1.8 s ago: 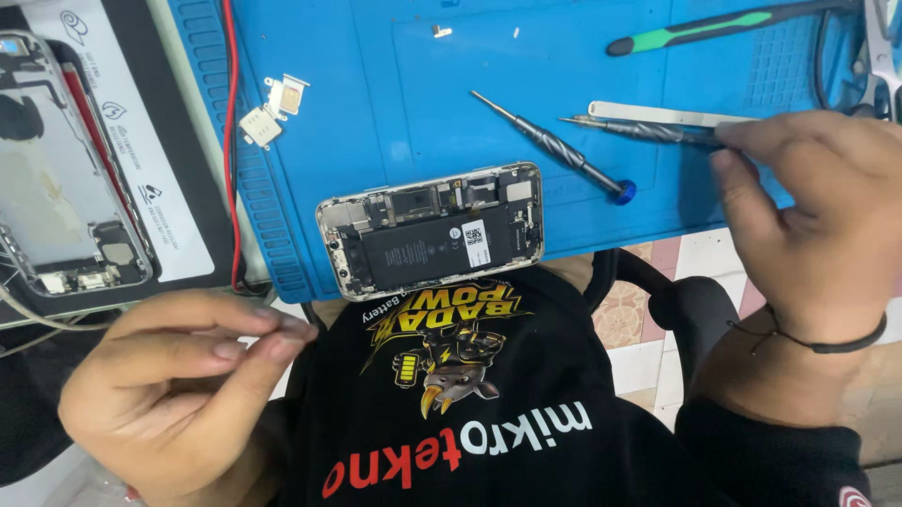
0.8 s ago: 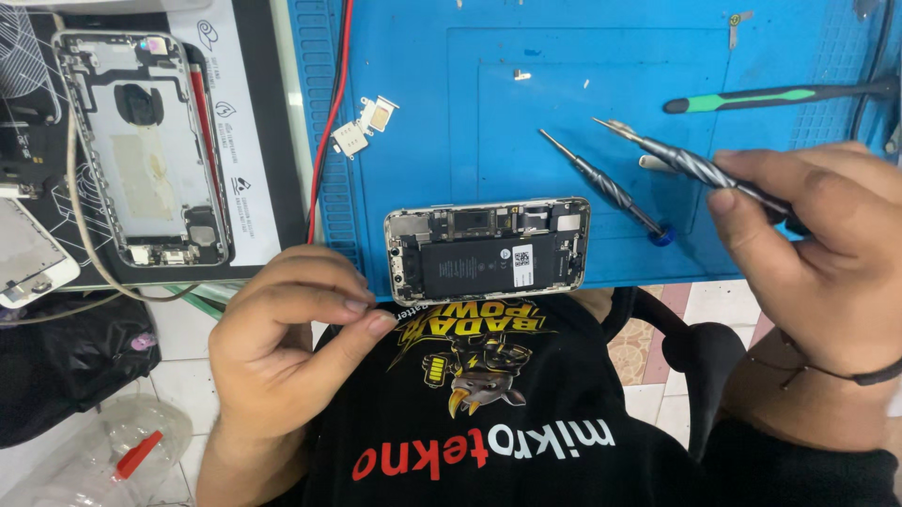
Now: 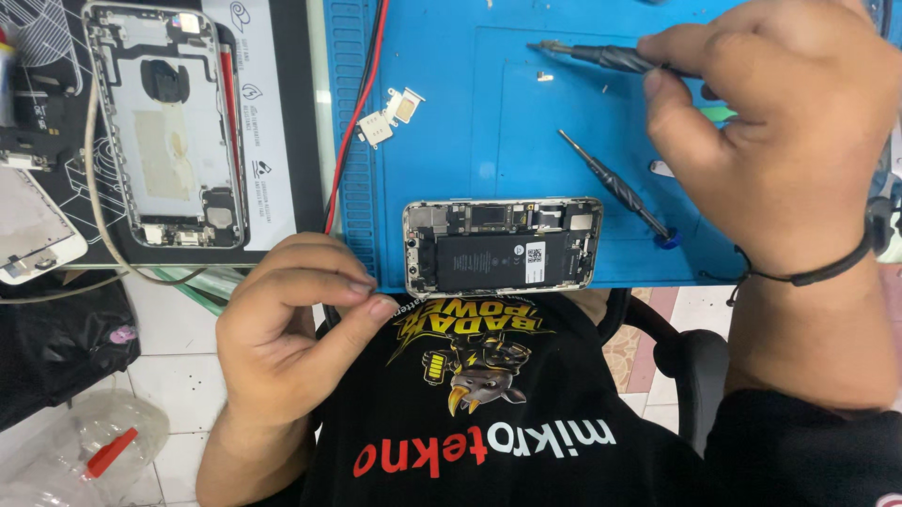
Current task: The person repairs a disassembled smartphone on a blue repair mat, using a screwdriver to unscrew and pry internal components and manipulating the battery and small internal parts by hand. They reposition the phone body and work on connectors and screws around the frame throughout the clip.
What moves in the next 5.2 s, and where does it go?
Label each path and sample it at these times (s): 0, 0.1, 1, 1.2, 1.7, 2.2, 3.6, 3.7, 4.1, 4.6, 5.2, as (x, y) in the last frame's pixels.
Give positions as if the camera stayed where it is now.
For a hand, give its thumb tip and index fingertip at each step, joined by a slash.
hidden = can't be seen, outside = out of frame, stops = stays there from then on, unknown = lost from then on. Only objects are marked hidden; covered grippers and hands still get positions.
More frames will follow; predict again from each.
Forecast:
silver screwdriver with black cap: (631, 61) (637, 74) (659, 248) (658, 233) (662, 187) (694, 140) (825, 99) (853, 88) (838, 85) (829, 117) (796, 151)
opened smartphone with black battery: (502, 246) (502, 246) (502, 246) (502, 246) (502, 246) (502, 246) (502, 246) (468, 161) (484, 177) (508, 183) (519, 183)
left hand: (390, 305)/(358, 293) (397, 307)/(365, 294) (516, 276)/(454, 98) (515, 244)/(450, 80) (495, 191)/outside unknown
right hand: (720, 88)/(727, 61) (720, 107)/(730, 87) (690, 254)/(717, 224) (684, 240)/(707, 205) (701, 191)/(715, 157) (737, 136)/(747, 103) (888, 113)/outside (893, 128)/outside (890, 137)/(884, 76) (872, 156)/(879, 113) (844, 213)/(826, 157)

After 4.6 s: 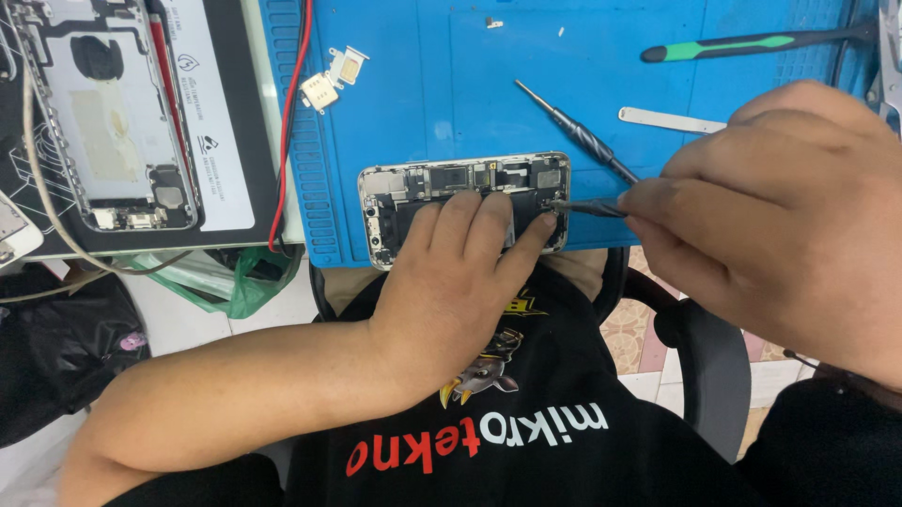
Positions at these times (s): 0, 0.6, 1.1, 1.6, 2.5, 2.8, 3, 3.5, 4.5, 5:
silver screwdriver with black cap: (609, 208) (596, 231) (588, 243) hidden hidden (537, 258) (540, 261) (510, 208) (498, 155) (529, 268)
opened smartphone with black battery: (464, 210) (474, 224) (479, 235) (491, 240) (465, 260) (451, 260) (442, 266) (408, 289) (344, 317) (344, 317)
left hand: (497, 273)/(542, 211) (507, 284)/(551, 228) (533, 323)/(563, 246) (544, 326)/(571, 251) (526, 348)/(535, 270) (515, 350)/(515, 272) (509, 354)/(505, 275) (481, 368)/(469, 301) (353, 303)/(245, 249) (394, 344)/(280, 277)
right hand: (645, 236)/(638, 207) (637, 278)/(616, 237) (621, 273)/(651, 240) (660, 271)/(642, 233) (618, 278)/(594, 251) (568, 261)/(616, 251) (565, 286)/(579, 259) (510, 228)/(532, 211) (515, 175)/(526, 142) (550, 280)/(553, 245)

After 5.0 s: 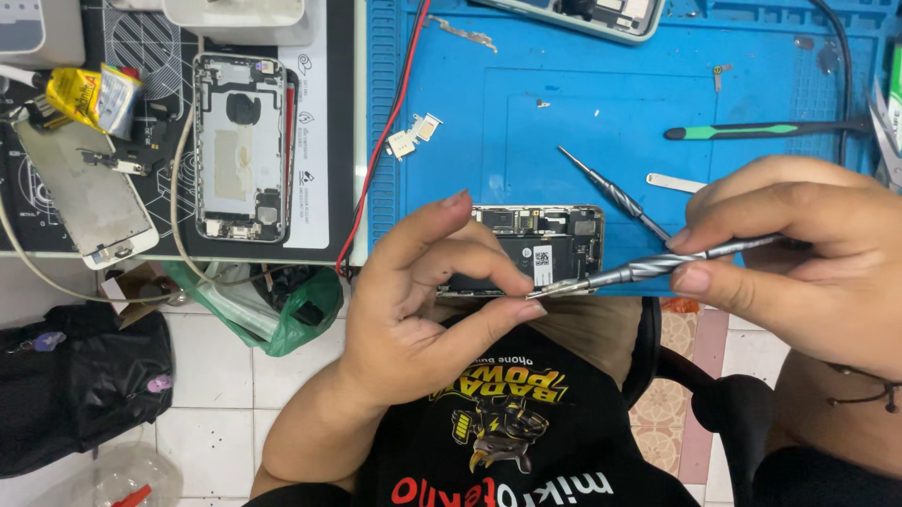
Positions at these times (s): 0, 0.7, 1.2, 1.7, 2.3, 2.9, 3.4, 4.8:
silver screwdriver with black cap: (660, 265) (643, 289) (640, 289) (639, 294) (690, 298) (679, 309) (660, 315) (658, 319)
opened smartphone with black battery: (521, 249) (521, 249) (521, 249) (521, 249) (522, 258) (539, 262) stops
left hand: (529, 315)/(463, 201) (512, 329)/(397, 197) (511, 323)/(400, 194) (532, 323)/(422, 179) (592, 271)/(581, 196) (613, 274)/(605, 199) (621, 277)/(609, 209) (617, 275)/(604, 223)
right hand: (684, 278)/(691, 239) (669, 304)/(674, 264) (666, 301)/(672, 262) (662, 309)/(667, 268) (710, 334)/(712, 291) (703, 347)/(706, 312) (689, 369)/(724, 333) (686, 383)/(709, 333)

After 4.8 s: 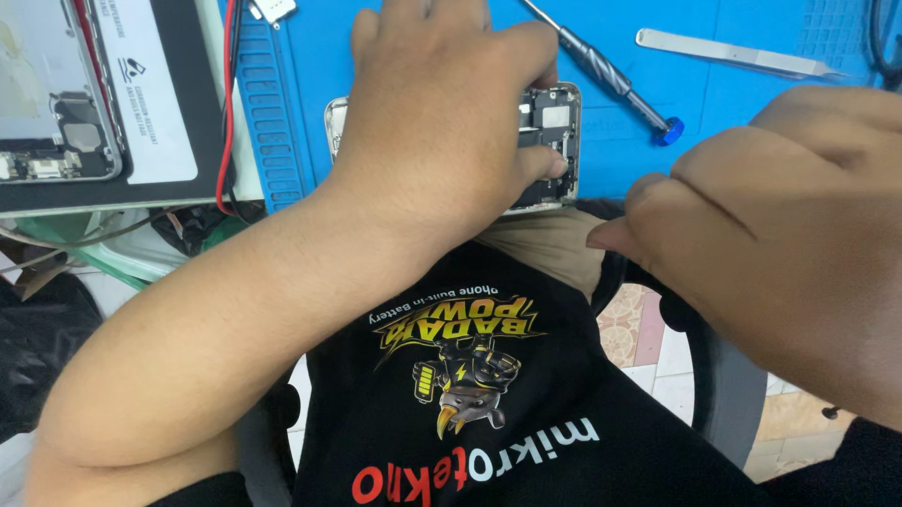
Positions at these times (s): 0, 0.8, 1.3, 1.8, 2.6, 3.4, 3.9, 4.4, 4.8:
silver screwdriver with black cap: (603, 208) (741, 165) (737, 169) (708, 211) (721, 228) (677, 203) (660, 202) (627, 206) (622, 204)
opened smartphone with black battery: (454, 154) (455, 174) (477, 151) (540, 165) (540, 165) (514, 151) (505, 155) (497, 155) (496, 151)
left hand: (554, 159)/(534, 85) (459, 241)/(544, 91) (476, 213)/(555, 69) (610, 242)/(661, 108) (649, 264)/(660, 71) (574, 275)/(611, 173) (568, 272)/(602, 175) (560, 270)/(594, 178) (556, 268)/(594, 178)
right hand: (634, 280)/(662, 219) (755, 188)/(782, 174) (756, 193)/(792, 176) (735, 203)/(759, 197) (750, 223)/(769, 211) (707, 236)/(740, 203) (688, 233)/(723, 203) (661, 252)/(709, 218) (691, 251)/(677, 213)

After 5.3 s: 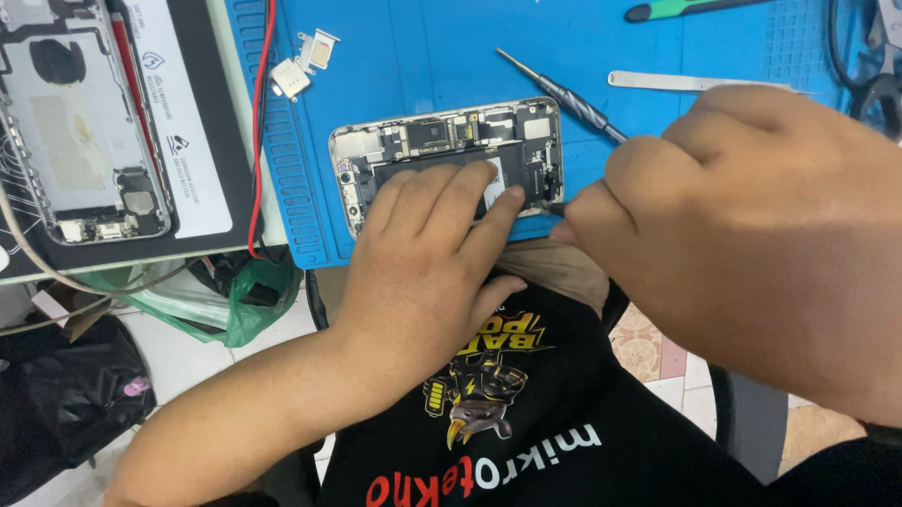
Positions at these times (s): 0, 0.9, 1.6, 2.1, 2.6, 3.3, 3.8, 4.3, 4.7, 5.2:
silver screwdriver with black cap: (557, 210) hidden outside (647, 49) (630, 145) (590, 258) (585, 266) (574, 269) (596, 268) (676, 225)
left hand: (510, 294)/(516, 194) (523, 315)/(514, 189) (526, 312)/(522, 276) (417, 189)/(256, 60) (459, 225)/(321, 74) (474, 311)/(344, 212) (474, 325)/(340, 226) (471, 326)/(330, 239) (478, 314)/(368, 206) (501, 305)/(430, 159)
right hand: (633, 226)/(635, 209) (639, 220)/(622, 178) outside (663, 61)/(688, 20) (659, 151)/(665, 108) (624, 248)/(619, 231) (624, 262)/(615, 246) (611, 268)/(603, 252) (626, 273)/(638, 244) (707, 246)/(727, 203)

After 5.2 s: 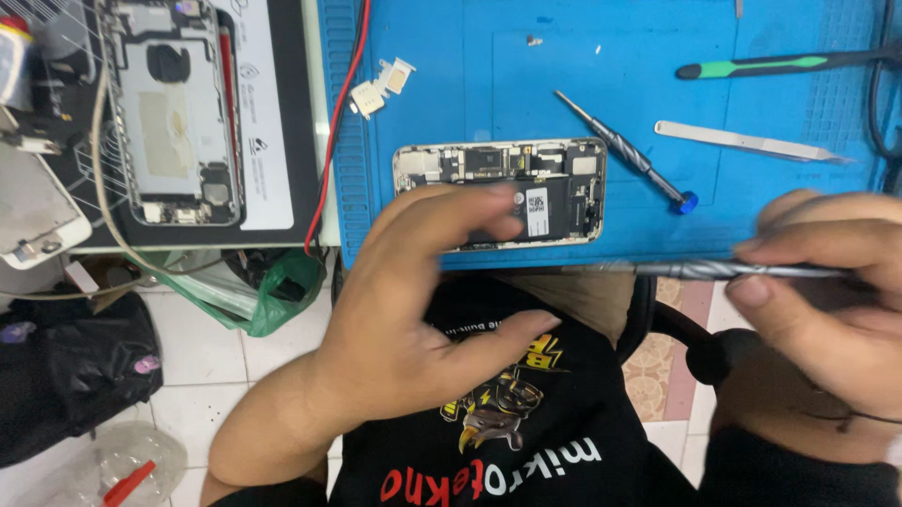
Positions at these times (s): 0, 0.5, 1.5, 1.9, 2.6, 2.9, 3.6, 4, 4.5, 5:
silver screwdriver with black cap: (698, 269) (645, 242) (616, 242) (621, 243) (614, 241) (602, 245) (724, 155) (690, 160) (684, 167) (684, 167)
opened smartphone with black battery: (500, 194) (499, 193) (495, 195) (494, 197) (492, 195) (488, 194) (482, 190) (487, 190) stops
left hand: (530, 325)/(492, 193) (587, 335)/(604, 150) (576, 325)/(588, 156) (549, 268)/(577, 166) (547, 297)/(554, 234) (548, 306)/(551, 240) (559, 209)/(572, 125) (558, 206)/(569, 122) (556, 205)/(556, 130) (566, 201)/(563, 123)
right hand: (726, 292)/(748, 254) (680, 263)/(692, 244) (651, 282)/(684, 244) (651, 276)/(688, 249) (645, 268)/(692, 249) (654, 283)/(679, 254) (758, 207)/(760, 176) (709, 210)/(722, 188) (592, 271)/(597, 249) (562, 266)/(578, 237)

